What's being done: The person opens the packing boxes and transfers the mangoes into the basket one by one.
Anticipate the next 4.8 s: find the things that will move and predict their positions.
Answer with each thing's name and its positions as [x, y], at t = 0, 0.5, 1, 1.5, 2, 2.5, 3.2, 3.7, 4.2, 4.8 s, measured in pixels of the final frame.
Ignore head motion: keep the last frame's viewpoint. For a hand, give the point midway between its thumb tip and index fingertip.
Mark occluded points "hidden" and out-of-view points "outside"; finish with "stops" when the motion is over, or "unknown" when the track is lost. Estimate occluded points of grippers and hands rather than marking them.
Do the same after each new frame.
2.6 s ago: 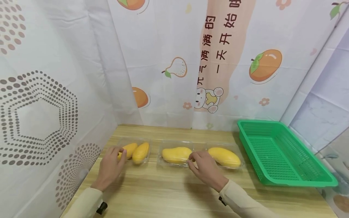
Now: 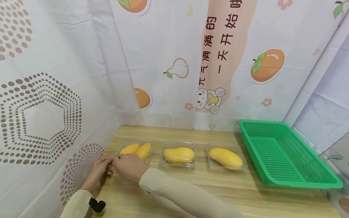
left hand: [110, 161] [111, 161] [111, 165] [113, 164] [113, 164] [115, 164] [115, 165] [115, 166] [116, 165] [117, 163]
right hand: [112, 167] [112, 167] [113, 166] [116, 164] [115, 164] [117, 163] [117, 164] [118, 163] [116, 158] [120, 160]

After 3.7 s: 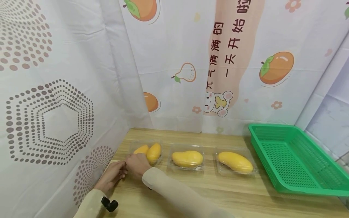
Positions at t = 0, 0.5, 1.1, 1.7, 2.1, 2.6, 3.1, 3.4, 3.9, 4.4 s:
right hand: [127, 165] [125, 160] [129, 162] [139, 162] [146, 160] [148, 162] stops

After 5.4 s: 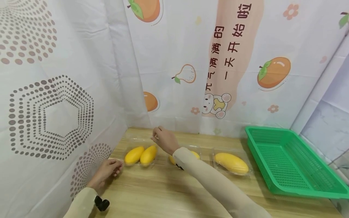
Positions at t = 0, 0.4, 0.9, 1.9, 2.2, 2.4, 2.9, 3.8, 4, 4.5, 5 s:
right hand: [150, 139] [154, 132] [156, 134] [160, 142] [159, 144] [159, 144] [159, 144] [158, 145] [153, 144] [145, 157] [146, 160]

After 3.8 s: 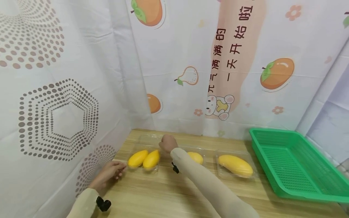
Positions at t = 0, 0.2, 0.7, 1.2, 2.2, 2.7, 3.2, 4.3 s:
right hand: [161, 147] [156, 146] [148, 158] [149, 161] [149, 163] [148, 163] [146, 160] [145, 160]

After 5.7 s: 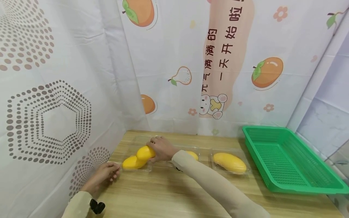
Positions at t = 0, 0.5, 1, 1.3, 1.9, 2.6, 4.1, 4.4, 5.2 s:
small yellow mango: [146, 153] [150, 151] [155, 149] [158, 149] [165, 147] [172, 146] [192, 144] [197, 143] [211, 143]
right hand: [146, 154] [150, 153] [155, 151] [159, 151] [165, 149] [172, 149] [193, 146] [198, 146] [212, 145]

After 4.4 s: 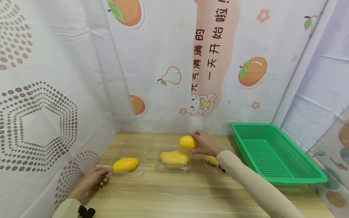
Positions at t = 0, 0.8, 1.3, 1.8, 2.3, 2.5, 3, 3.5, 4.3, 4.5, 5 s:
small yellow mango: [188, 142] [201, 141] [209, 139] [217, 139] [226, 139] [229, 140] [238, 141] [248, 143] [258, 149] [259, 152] [262, 157]
right hand: [189, 145] [202, 144] [210, 143] [219, 143] [227, 143] [230, 143] [240, 144] [251, 147] [260, 155] [262, 159] [265, 165]

